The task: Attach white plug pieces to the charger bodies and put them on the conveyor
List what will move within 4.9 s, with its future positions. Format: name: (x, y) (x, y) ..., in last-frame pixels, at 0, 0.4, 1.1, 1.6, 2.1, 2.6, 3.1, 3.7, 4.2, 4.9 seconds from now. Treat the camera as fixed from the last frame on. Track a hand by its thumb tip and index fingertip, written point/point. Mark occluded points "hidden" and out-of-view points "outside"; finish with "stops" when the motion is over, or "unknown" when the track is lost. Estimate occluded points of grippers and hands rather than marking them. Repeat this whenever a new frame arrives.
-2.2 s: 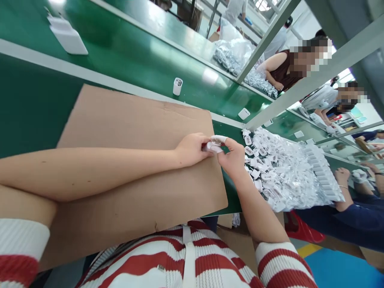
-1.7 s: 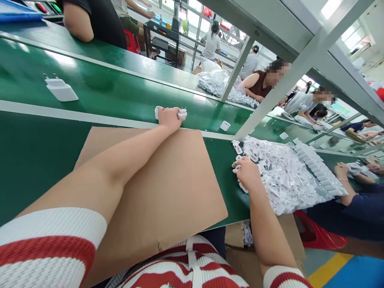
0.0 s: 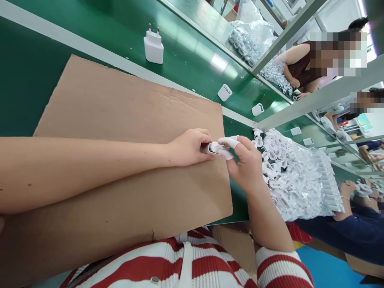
white charger body: (209, 149) (207, 149) (195, 74) (169, 52) outside stops
white two-pin plug piece: (215, 147) (213, 148) (193, 68) (166, 42) outside stops
white charger body: (224, 93) (224, 93) (224, 93) (224, 93) (227, 139) (222, 141) (220, 145) (213, 144) (215, 143) (219, 143)
white two-pin plug piece: hidden hidden (263, 146) (269, 147) (272, 150) (240, 137) (242, 142) (219, 142) (221, 141) (230, 142)
left hand: (216, 158)/(211, 156) (217, 156)/(208, 156) (195, 86)/(191, 80) (207, 82)/(192, 54) (220, 140)/(232, 130) (220, 149)/(217, 144) (219, 157)/(223, 141) (220, 154)/(210, 146) (220, 155)/(211, 146) (220, 149)/(213, 140)
right hand: (224, 149)/(217, 141) (225, 149)/(215, 146) (255, 149)/(255, 139) (245, 144)/(253, 132) (246, 145)/(246, 132) (233, 140)/(230, 133) (233, 143)/(235, 137) (225, 145)/(218, 139) (229, 145)/(223, 136) (225, 144)/(230, 125)

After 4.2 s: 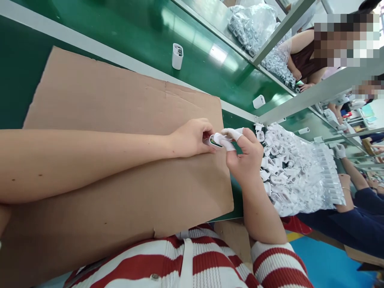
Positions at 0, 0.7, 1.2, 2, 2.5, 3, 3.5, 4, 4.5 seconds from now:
white charger body: (213, 141) (218, 141) (194, 62) (123, 21) stops
white two-pin plug piece: (218, 139) (229, 140) (195, 54) outside stops
white charger body: (177, 56) (177, 56) (177, 56) (227, 150) (218, 149) (207, 150) (215, 103) (150, 22) hidden
white two-pin plug piece: hidden hidden (261, 143) (257, 149) (224, 146) (213, 147) (220, 96) (154, 4) (151, 14)
white charger body: (259, 102) (259, 102) (259, 102) (259, 102) (259, 102) (259, 102) (259, 102) (259, 102) (223, 123)
white two-pin plug piece: hidden hidden hidden (257, 126) (257, 126) (257, 126) (251, 131) (245, 135) (251, 134)
left hand: (219, 153)/(211, 143) (219, 146)/(212, 137) (194, 72)/(188, 54) (221, 154)/(222, 138) (220, 156)/(217, 151) (219, 154)/(215, 151) (209, 111)/(205, 102) (188, 60)/(176, 15) (222, 130)/(215, 120)
right hand: (228, 142)/(222, 132) (225, 141)/(229, 121) (254, 144)/(253, 137) (242, 145)/(240, 131) (229, 146)/(225, 139) (224, 147)/(218, 141) (245, 128)/(254, 114) (246, 139)/(247, 130) (254, 132)/(249, 132)

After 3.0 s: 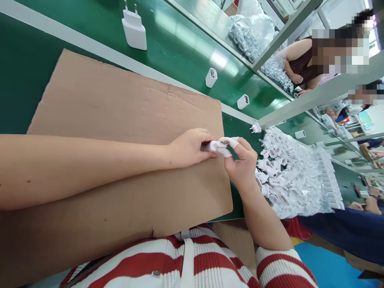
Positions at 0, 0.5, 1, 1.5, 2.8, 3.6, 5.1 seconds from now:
white charger body: (209, 147) (221, 103) (156, 23) hidden hidden hidden hidden
white two-pin plug piece: (214, 146) (222, 96) (161, 7) (158, 16) (158, 16) (158, 16) hidden
white charger body: (211, 78) (211, 78) (211, 78) (237, 125) (212, 142) (233, 159) outside
white two-pin plug piece: (256, 127) (251, 132) (247, 136) (260, 137) (217, 142) (231, 147) hidden
white charger body: hidden hidden hidden (250, 102) (250, 102) (250, 102) (213, 81)
left hand: (219, 154)/(215, 151) (210, 112)/(206, 102) (190, 61)/(180, 17) (223, 131)/(216, 120) (219, 150)/(210, 149) (217, 150)/(218, 142) (221, 94)/(210, 70)
right hand: (225, 147)/(219, 141) (246, 129)/(254, 115) (246, 140)/(247, 131) (254, 133)/(250, 133) (226, 141)/(219, 137) (224, 147)/(217, 141) (260, 151)/(271, 151)

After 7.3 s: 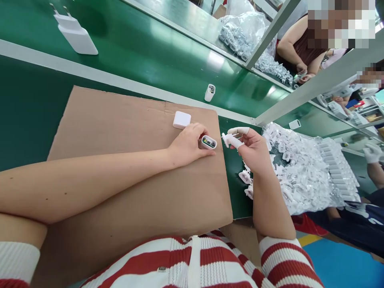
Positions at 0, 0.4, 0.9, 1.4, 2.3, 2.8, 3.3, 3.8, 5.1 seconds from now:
white charger body: (208, 142) (207, 144) (199, 146) (198, 146) (84, 17) (20, 9) stops
white two-pin plug piece: (227, 140) (222, 143) (204, 145) (204, 145) outside hidden hidden hidden hidden
white charger body: (210, 92) (210, 92) (210, 92) (210, 92) (210, 92) (129, 59) (198, 150) (197, 150) (187, 152)
white two-pin plug piece: hidden hidden hidden hidden (259, 157) (241, 149) (215, 149) (189, 151) (187, 153)
left hand: (215, 154)/(207, 139) (215, 159)/(210, 140) (209, 154)/(205, 150) (209, 153)/(203, 151) (140, 51)/(114, 41) (149, 71)/(131, 62) (200, 156)/(202, 150) (201, 158)/(199, 151) (202, 156)/(197, 152)
right hand: (225, 140)/(228, 135) (221, 149)/(223, 134) (214, 147)/(205, 139) (220, 149)/(210, 146) (254, 156)/(249, 151) (232, 153)/(232, 138) (219, 151)/(224, 135) (212, 150)/(203, 144) (209, 152)/(201, 143)

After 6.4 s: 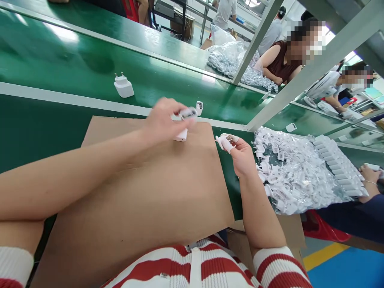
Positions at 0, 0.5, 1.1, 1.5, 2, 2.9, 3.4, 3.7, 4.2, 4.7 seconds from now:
white charger body: (188, 114) (193, 158) (185, 160) (183, 160) (184, 161) (187, 160) (187, 161) (190, 159) (149, 90) (82, 87)
white two-pin plug piece: (222, 142) (212, 153) (199, 158) (199, 158) (199, 158) (201, 157) (202, 156) (205, 154) (162, 87) (143, 83)
white charger body: (199, 107) (199, 107) (199, 107) (199, 107) (199, 107) (199, 107) (199, 107) (199, 107) (199, 107) (68, 76)
white two-pin plug piece: hidden hidden hidden hidden hidden hidden hidden hidden (250, 167) (232, 155)
left hand: (193, 121)/(187, 117) (203, 165)/(200, 161) (202, 166)/(197, 165) (202, 165)/(195, 166) (202, 166)/(195, 164) (202, 165)/(195, 165) (201, 165)/(191, 165) (203, 166)/(198, 164) (167, 97)/(159, 96) (86, 78)/(65, 71)
right hand: (222, 140)/(224, 136) (211, 154)/(212, 146) (209, 156)/(198, 153) (209, 156)/(197, 154) (205, 156)/(198, 154) (205, 156)/(198, 154) (206, 156)/(199, 156) (203, 157)/(200, 146) (255, 173)/(248, 170) (230, 156)/(230, 148)

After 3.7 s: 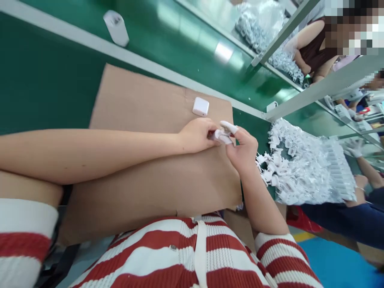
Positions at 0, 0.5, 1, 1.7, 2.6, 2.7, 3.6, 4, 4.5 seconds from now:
white charger body: (217, 135) (187, 41) (110, 10) stops
white two-pin plug piece: (222, 135) (185, 48) (163, 36) stops
white charger body: (116, 28) (116, 28) outside (218, 139) (215, 137) (209, 138) (207, 138) (210, 139) (213, 68)
white two-pin plug piece: hidden (262, 157) (251, 141) (237, 144) (226, 132) (215, 137) (213, 137) (215, 137) (203, 61)
left hand: (221, 146)/(215, 143) (191, 61)/(182, 57) (98, 10)/outside (217, 145)/(220, 138) (218, 144)/(217, 138) (218, 144)/(216, 140) (217, 144)/(211, 142) (217, 144)/(212, 143) (203, 86)/(199, 72)
right hand: (224, 137)/(222, 125) (266, 163)/(259, 160) (249, 141)/(250, 133) (235, 146)/(231, 137) (230, 137)/(229, 121) (226, 140)/(220, 136) (224, 139)/(219, 141) (224, 143)/(219, 143) (258, 141)/(256, 136)

